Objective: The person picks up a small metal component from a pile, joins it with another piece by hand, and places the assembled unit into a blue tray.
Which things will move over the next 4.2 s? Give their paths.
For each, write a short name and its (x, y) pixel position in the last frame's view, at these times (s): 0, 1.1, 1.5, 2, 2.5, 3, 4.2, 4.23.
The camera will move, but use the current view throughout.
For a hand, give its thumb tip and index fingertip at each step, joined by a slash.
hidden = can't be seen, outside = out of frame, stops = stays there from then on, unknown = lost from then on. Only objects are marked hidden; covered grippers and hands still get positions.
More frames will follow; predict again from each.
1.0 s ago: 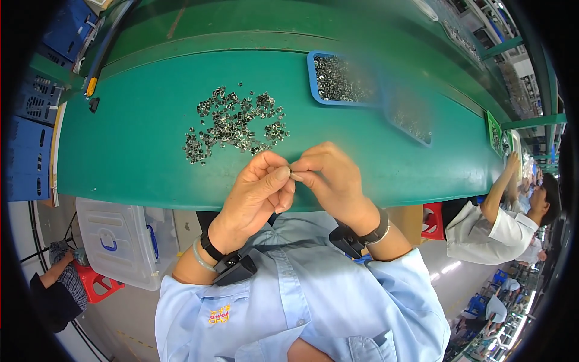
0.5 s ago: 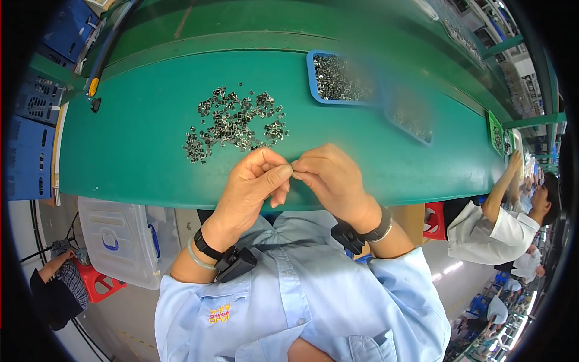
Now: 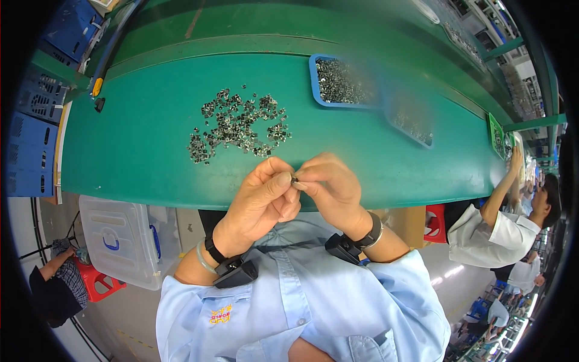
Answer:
small metal component: hidden hidden hidden (288, 134) (297, 154) (294, 163) (292, 172) (291, 172)
left hand: (281, 172)/(288, 177) (285, 171)/(289, 181) (266, 161)/(273, 165) unknown
right hand: (296, 183)/(300, 176) (295, 186)/(300, 180) (349, 109)/(349, 103) (297, 139)/(298, 128) (302, 161)/(290, 128) (299, 172)/(295, 143) (296, 179)/(297, 172) (297, 178)/(297, 172)

